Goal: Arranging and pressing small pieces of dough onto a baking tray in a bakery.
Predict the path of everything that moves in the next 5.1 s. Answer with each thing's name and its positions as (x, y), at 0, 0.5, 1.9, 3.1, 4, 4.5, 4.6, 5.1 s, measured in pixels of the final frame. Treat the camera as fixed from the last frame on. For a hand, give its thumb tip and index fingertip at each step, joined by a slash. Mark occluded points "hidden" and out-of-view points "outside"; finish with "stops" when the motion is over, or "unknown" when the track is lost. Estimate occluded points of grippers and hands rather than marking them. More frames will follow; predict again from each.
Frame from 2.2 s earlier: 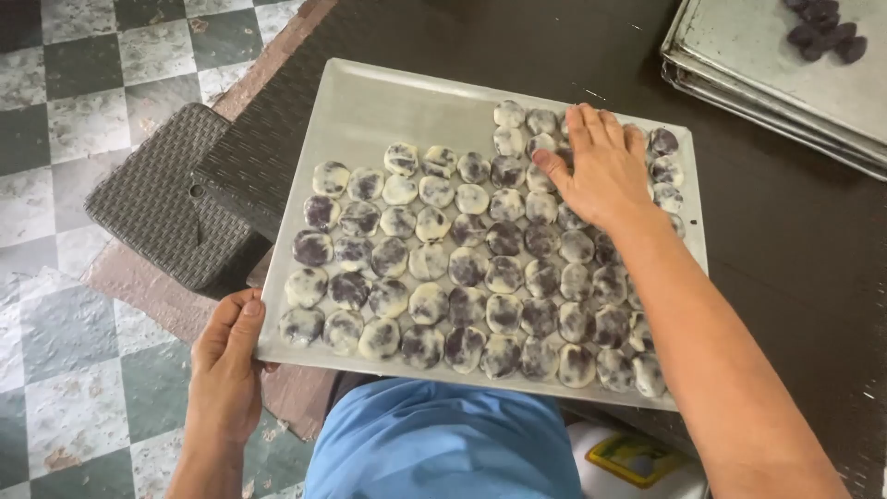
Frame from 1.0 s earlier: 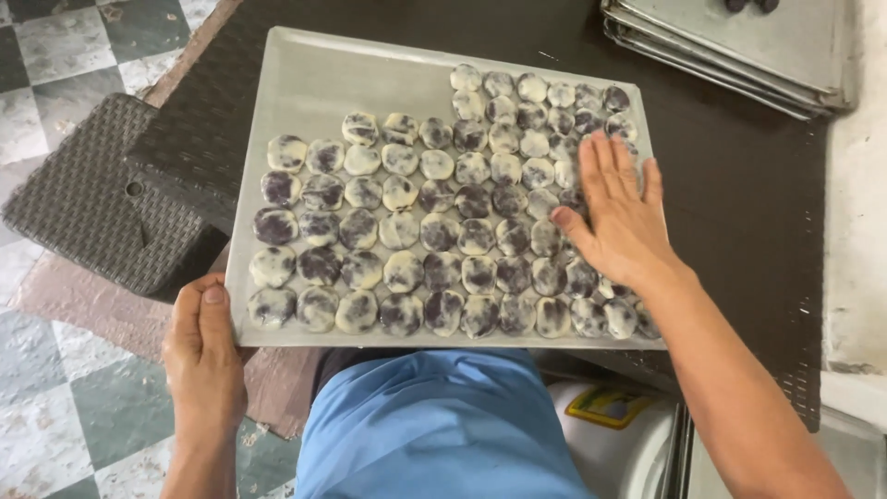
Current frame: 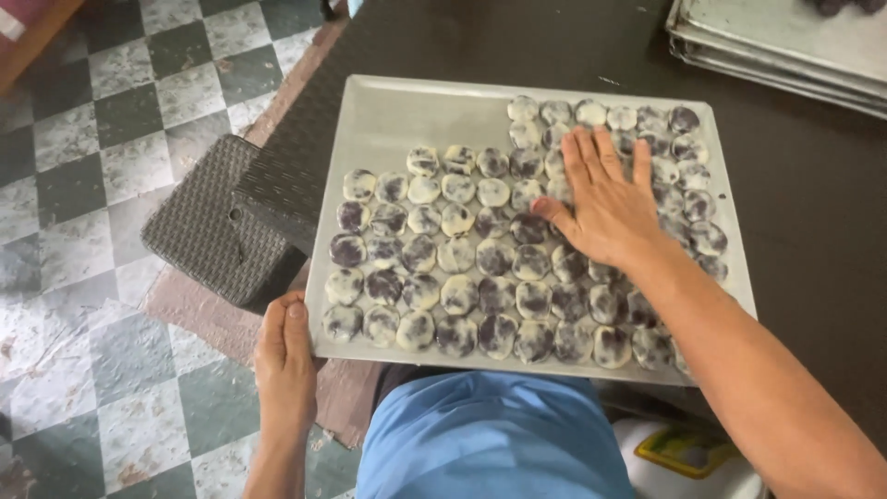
left hand: (295, 309)/(312, 304) (292, 305)/(313, 301) (298, 307)/(317, 307) (301, 307)/(317, 303) (304, 309)/(320, 305) (304, 311)/(322, 305) (305, 311)/(323, 305) (303, 296)/(324, 287)
right hand: (533, 202)/(566, 135) (509, 273)/(529, 192) (464, 350)/(460, 260) (401, 340)/(392, 263) (364, 361)/(355, 254) (353, 279)/(351, 195) (338, 283)/(338, 190) (320, 401)/(299, 290)

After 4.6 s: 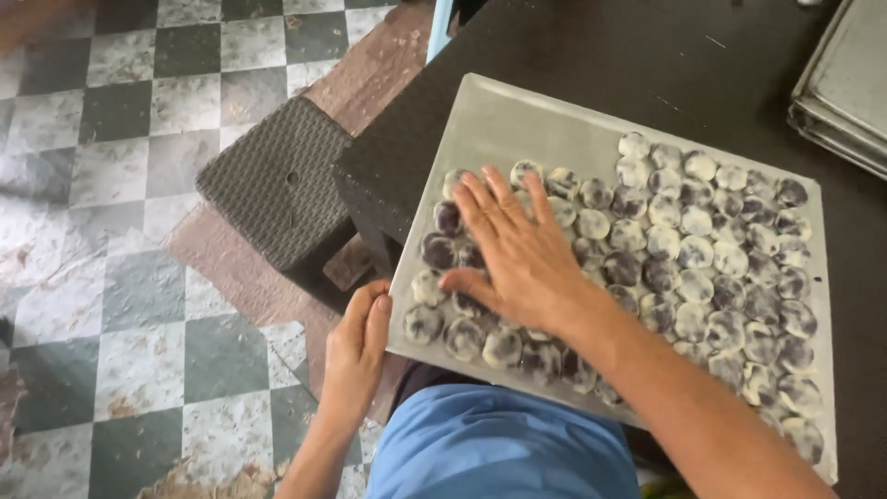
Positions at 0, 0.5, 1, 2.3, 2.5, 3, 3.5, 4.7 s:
metal baking tray with dough rounds: (626, 274) (614, 270) (587, 268) (550, 203) stops
purple and white dough piece: hidden hidden hidden hidden hidden hidden outside (506, 90)
purple and white dough piece: hidden hidden hidden hidden hidden (725, 7) (726, 21) (532, 103)
left hand: (380, 312)/(394, 307) (383, 297)/(401, 290) (387, 271)/(392, 272) (794, 19)/(852, 10) (638, 34)/(663, 19) outside outside (505, 100)/(507, 87)
right hand: (432, 295)/(444, 198) (410, 420)/(402, 297) (803, 339)/(820, 334) (594, 243)/(606, 178) (701, 183)/(709, 132) outside (733, 8)/outside (533, 82)/(534, 72)

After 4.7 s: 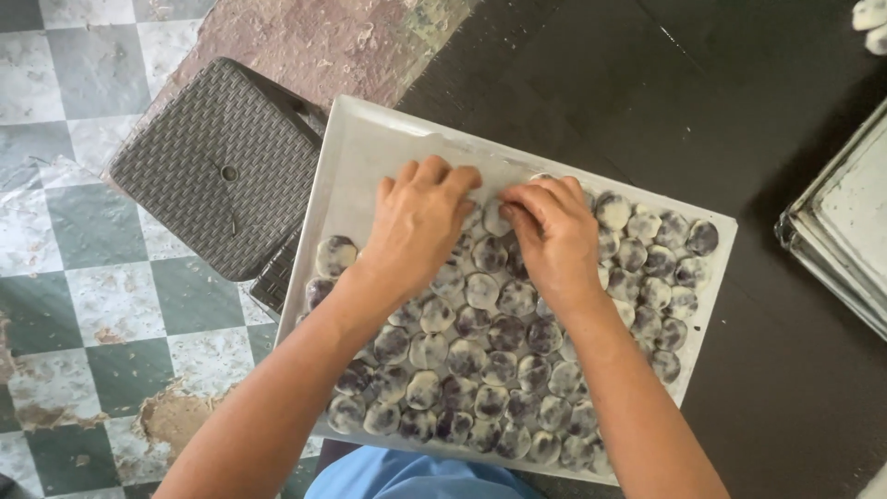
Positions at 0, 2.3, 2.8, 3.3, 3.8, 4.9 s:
purple and white dough piece: (467, 215) (503, 211) stops
purple and white dough piece: hidden hidden (566, 132) (473, 180) (483, 173) (474, 180)
purple and white dough piece: hidden hidden (617, 157) (506, 177) hidden (508, 189)
right hand: (501, 202)/(503, 196) (861, 37)/(876, 44) (621, 161)/(633, 141) (510, 185)/(511, 155) (455, 244)/(505, 173) (870, 60)/(871, 23)

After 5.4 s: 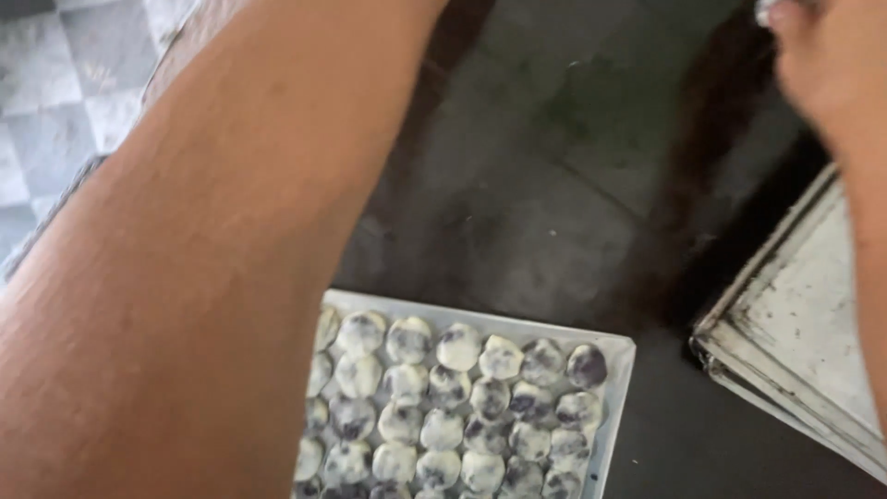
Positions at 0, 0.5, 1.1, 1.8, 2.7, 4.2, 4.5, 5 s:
purple and white dough piece: outside (468, 7) (64, 398) (109, 401) (132, 399) hidden hidden (117, 383)
purple and white dough piece: (766, 11) (679, 101) (157, 392) (164, 381) (138, 397) hidden hidden hidden
right hand: (775, 5)/(802, 13) (672, 98)/(683, 85) (146, 399)/(134, 383) (171, 386)/(165, 380) (124, 423)/(113, 394) (136, 496)/(170, 422) outside/(162, 422) outside/(86, 426)

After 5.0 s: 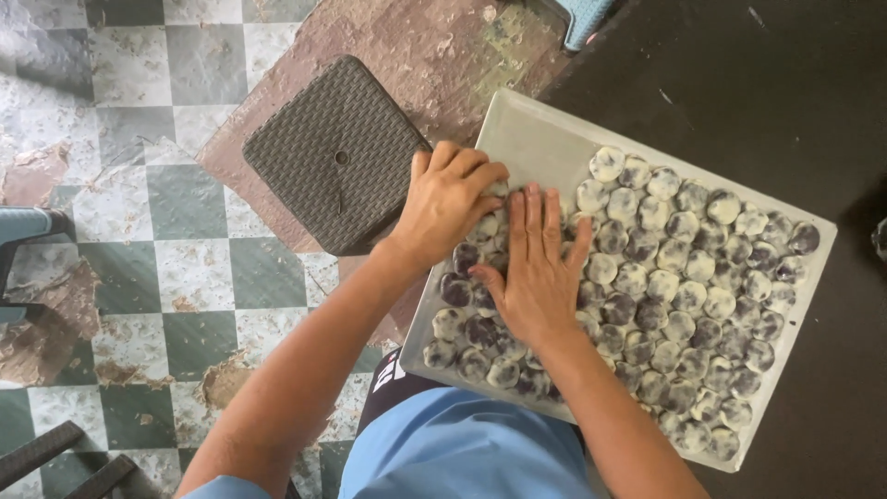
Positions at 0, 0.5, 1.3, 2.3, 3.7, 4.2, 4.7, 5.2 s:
left hand: (501, 201)/(503, 172) (428, 228)/(436, 209) (415, 320)/(417, 292) (381, 275)/(396, 258) (377, 294)/(391, 272) (705, 106)/(738, 82) outside outside
right hand: (468, 265)/(516, 197) (452, 260)/(491, 182) (449, 346)/(467, 266) (451, 454)/(416, 365) (487, 296)/(469, 206) (881, 85)/(880, 64) outside outside

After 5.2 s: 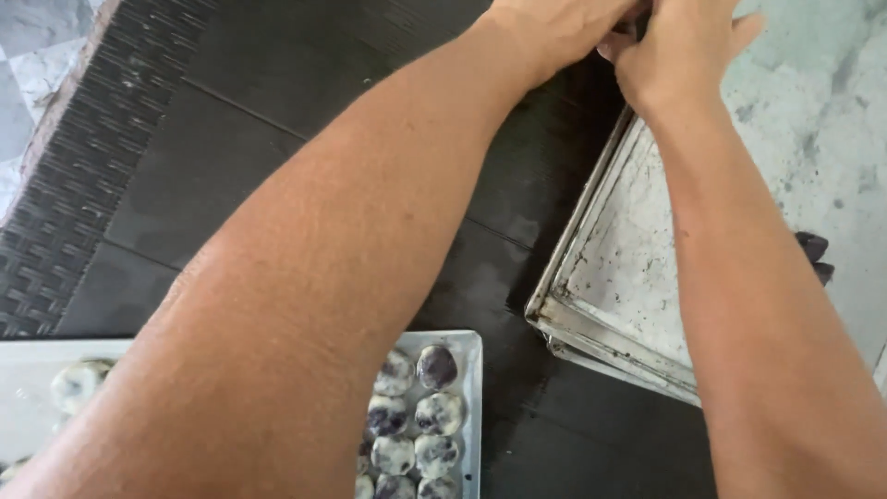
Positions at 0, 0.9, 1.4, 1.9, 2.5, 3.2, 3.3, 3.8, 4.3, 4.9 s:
purple and white dough piece: (608, 49) outside outside outside hidden hidden hidden hidden outside hidden
purple and white dough piece: hidden hidden hidden hidden hidden outside outside (526, 7) (182, 332) (27, 379)
left hand: (579, 37)/(623, 3) outside outside outside outside outside outside outside outside (44, 392)/(8, 348)
right hand: (632, 23)/(651, 28) outside (11, 439)/outside outside outside (601, 11)/outside outside outside (193, 324)/(167, 309) (29, 399)/(9, 375)

